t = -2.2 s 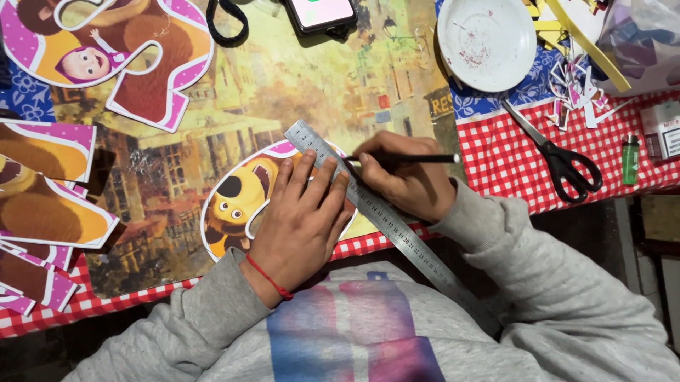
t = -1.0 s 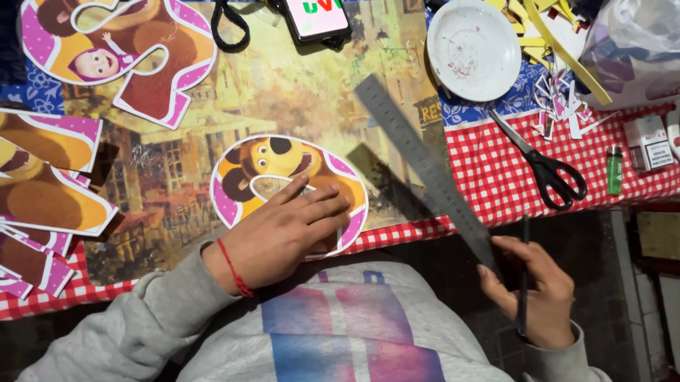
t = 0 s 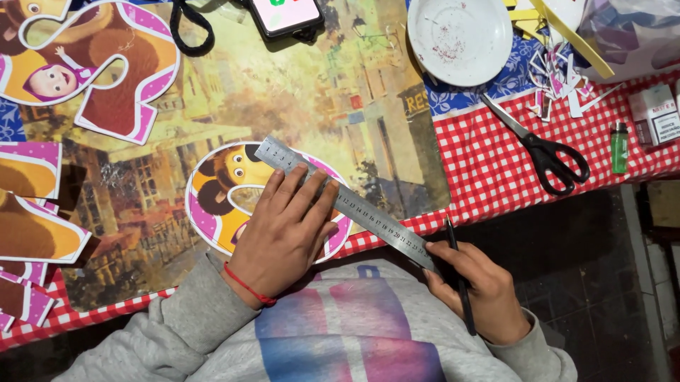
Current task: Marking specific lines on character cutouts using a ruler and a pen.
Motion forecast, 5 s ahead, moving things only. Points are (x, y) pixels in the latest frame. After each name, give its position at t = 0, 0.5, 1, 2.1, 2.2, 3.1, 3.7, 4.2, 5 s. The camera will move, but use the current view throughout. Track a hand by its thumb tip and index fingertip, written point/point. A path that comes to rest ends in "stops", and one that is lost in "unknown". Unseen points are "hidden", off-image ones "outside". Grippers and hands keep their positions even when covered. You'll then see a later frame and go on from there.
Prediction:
black pen: (460, 276) (457, 284) (458, 283) (370, 151) (370, 152) (414, 185) (467, 279) (501, 267) (471, 268)
left hand: (334, 226)/(333, 185) (336, 224)/(334, 183) (336, 224)/(336, 183) (336, 225)/(331, 185) (337, 225)/(332, 185) (337, 224)/(336, 184) (335, 229)/(333, 190) (338, 237)/(316, 188) (336, 227)/(321, 180)
right hand: (427, 275)/(432, 243) (421, 284)/(429, 254) (423, 282)/(430, 252) (337, 154)/(333, 149) (338, 155)/(332, 151) (380, 190)/(379, 188) (431, 291)/(440, 254) (466, 278)/(469, 242) (437, 269)/(442, 242)

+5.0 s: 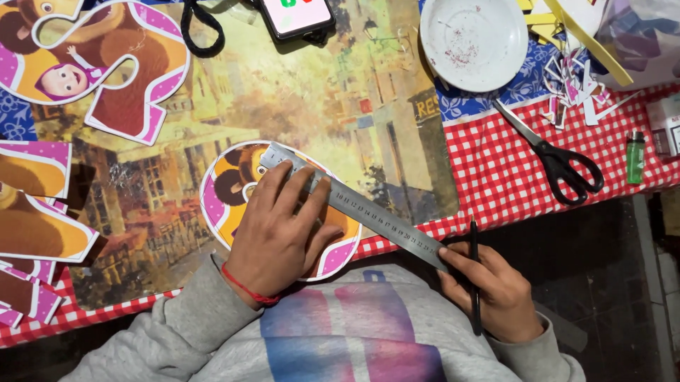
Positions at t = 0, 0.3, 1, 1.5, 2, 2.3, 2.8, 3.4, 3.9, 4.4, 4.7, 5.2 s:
steel ruler: (380, 221) (380, 215) (373, 208) (374, 207) (373, 207) (374, 207) (371, 207) stops
black pen: (475, 276) (479, 267) (488, 271) (490, 272) (491, 274) (491, 274) (489, 274) (489, 274) (491, 274) (491, 276) (491, 277) (526, 254)
left hand: (339, 231)/(325, 183) (338, 229)/(322, 178) (337, 227)/(316, 174) (338, 227)/(317, 175) (337, 227)/(316, 174) stops
right hand: (440, 275)/(446, 249) (444, 263)/(452, 238) (446, 262)/(464, 247) (449, 260)/(468, 247) (448, 261)/(468, 248) (448, 262)/(469, 248) (444, 262)/(466, 250) (447, 260)/(468, 248) (447, 258)/(470, 247) (446, 261)/(468, 252) (445, 259)/(468, 250) (495, 234)/(490, 210)

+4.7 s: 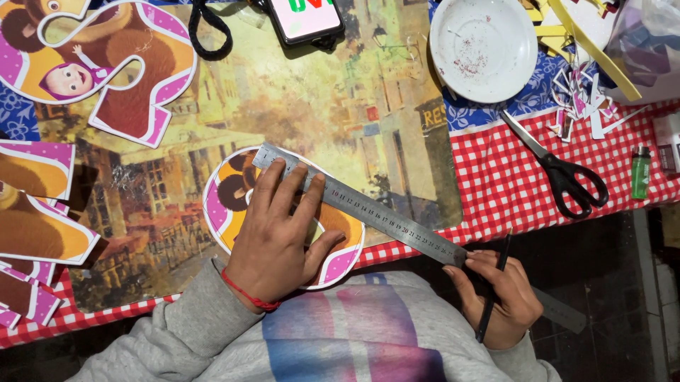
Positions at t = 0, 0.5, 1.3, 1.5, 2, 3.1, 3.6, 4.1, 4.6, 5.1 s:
steel ruler: (376, 214) (375, 217) (366, 213) (366, 213) (370, 214) (366, 217) (393, 204) (449, 161) (443, 169) (435, 180)
black pen: (494, 286) (533, 267) (334, 124) (329, 126) (361, 145) (455, 254) (511, 287) (558, 274) (552, 268) (547, 273)
letter O cartoon bear cutout: (284, 216) (283, 217) (279, 217) (278, 217) (281, 217) (282, 225) (281, 235) (288, 219) (292, 210) (303, 204)
left hand: (341, 234)/(319, 179) (340, 233)/(316, 179) (337, 235)/(313, 180) (337, 236)/(313, 182) (338, 235)/(314, 178) (339, 239)/(316, 185) (332, 243)/(311, 195) (314, 276)/(308, 253) (309, 243)/(238, 174) (300, 241)/(272, 183)
right hand: (448, 267)/(472, 259) (501, 245)/(497, 221) (299, 138)/(298, 136) (296, 139)/(293, 136) (328, 158)/(331, 158) (423, 274)/(423, 234) (481, 282)/(494, 253) (513, 262)/(538, 241) (507, 263)/(531, 242) (506, 266)/(529, 245)

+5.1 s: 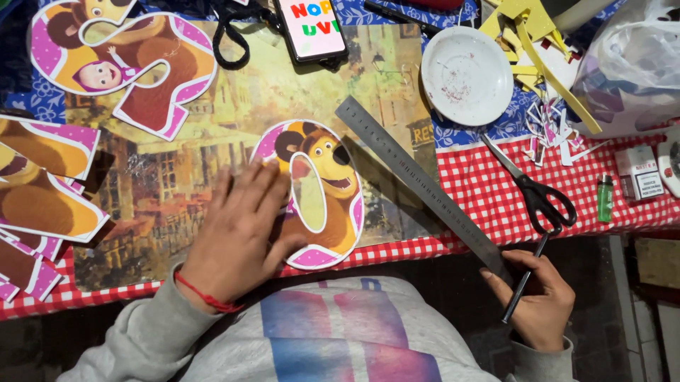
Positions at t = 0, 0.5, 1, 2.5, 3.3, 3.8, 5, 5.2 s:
steel ruler: (425, 191) (411, 201) (421, 193) (392, 243) (394, 231) (394, 231) (387, 222) (386, 221)
black pen: (525, 279) (517, 281) (522, 276) (505, 298) (515, 275) (518, 276) (374, 158) (369, 164)
letter O cartoon bear cutout: (306, 194) (312, 177) (308, 175) (291, 195) stops
left hand: (299, 228)/(279, 172) (320, 219)/(288, 172) (319, 241)/(315, 206) (333, 240)/(325, 204) stops
right hand: (488, 272)/(508, 253) (481, 278)/(500, 257) (484, 274)/(502, 252) (467, 302)/(486, 277) (477, 283)/(494, 256) (480, 280)/(498, 256) (340, 174)/(337, 173) (337, 182)/(334, 178)

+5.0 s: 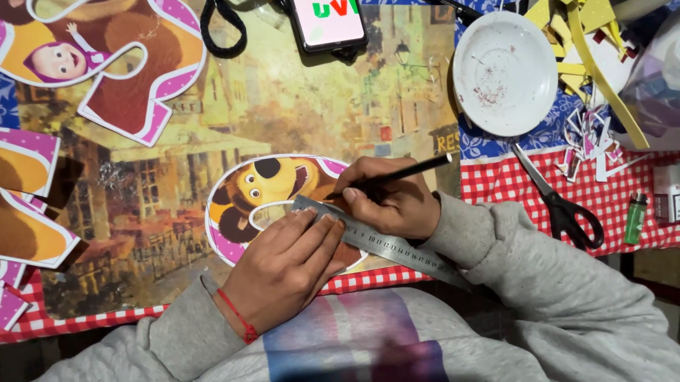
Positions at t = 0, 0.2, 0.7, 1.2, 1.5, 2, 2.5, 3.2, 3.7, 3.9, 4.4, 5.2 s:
steel ruler: (402, 253) (401, 251) (402, 253) (402, 253) (401, 253) (404, 254) (403, 249) (421, 232) (407, 247) (414, 253) (414, 266) (416, 265)
black pen: (389, 177) (383, 183) (383, 189) (397, 191) (394, 189) (467, 277) (487, 302) (507, 325) (501, 326) stops
letter O cartoon bear cutout: (291, 216) (292, 215) (293, 216) (294, 217) (293, 217) (296, 217) (292, 219) (311, 233) (318, 237) (318, 232) (323, 229) (323, 230)
left hand: (343, 266)/(337, 225) (344, 265)/(337, 225) (345, 265)/(339, 226) (346, 265)/(340, 224) (345, 265)/(340, 225) (345, 264)/(342, 226) (340, 266)/(333, 225) (323, 313)/(324, 265) (342, 280)/(329, 217) (346, 259)/(345, 207) (353, 261)/(351, 215) (354, 262)/(356, 214)
right hand: (350, 194)/(346, 191) (346, 203)/(342, 196) (346, 207)/(339, 199) (359, 210)/(363, 209) (360, 209)/(361, 207) (436, 310)/(438, 261) (470, 297)/(470, 271) (485, 306)/(489, 284) (475, 315)/(479, 294) (478, 317)/(482, 296) (462, 331)/(471, 305) (464, 326)/(476, 300)

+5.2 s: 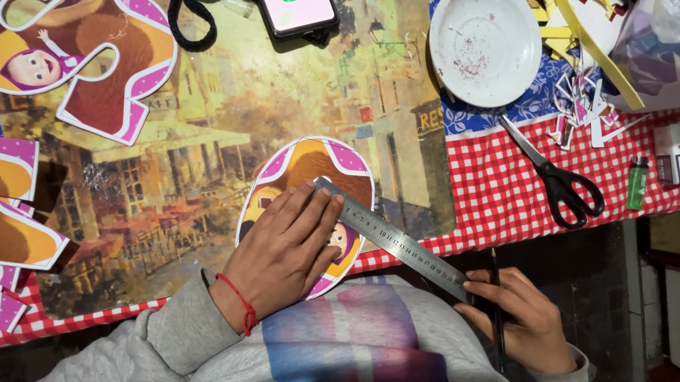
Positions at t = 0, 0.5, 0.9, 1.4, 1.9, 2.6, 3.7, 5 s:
steel ruler: (404, 249) (408, 253) (408, 254) (406, 250) (408, 254) (401, 250) (399, 226) (395, 248)
black pen: (497, 309) (544, 262) (396, 164) (388, 171) (395, 173) (477, 296) (505, 315) (499, 298)
letter O cartoon bear cutout: (305, 220) (305, 219) (302, 222) (301, 219) (302, 221) (303, 219) (320, 228) (324, 218)
left hand: (339, 250)/(337, 201) (340, 249)/(338, 200) (339, 251)/(335, 200) (337, 250)/(335, 202) (338, 250)/(336, 201) (339, 248)/(332, 195) (337, 282)/(326, 226) (343, 268)/(340, 227)
right hand: (459, 309)/(470, 283) (477, 237)/(466, 216) (353, 173)/(346, 166) (343, 180)/(340, 170) (349, 186)/(352, 178) (436, 314)/(449, 262) (457, 306)/(476, 276) (460, 291)/(468, 264)

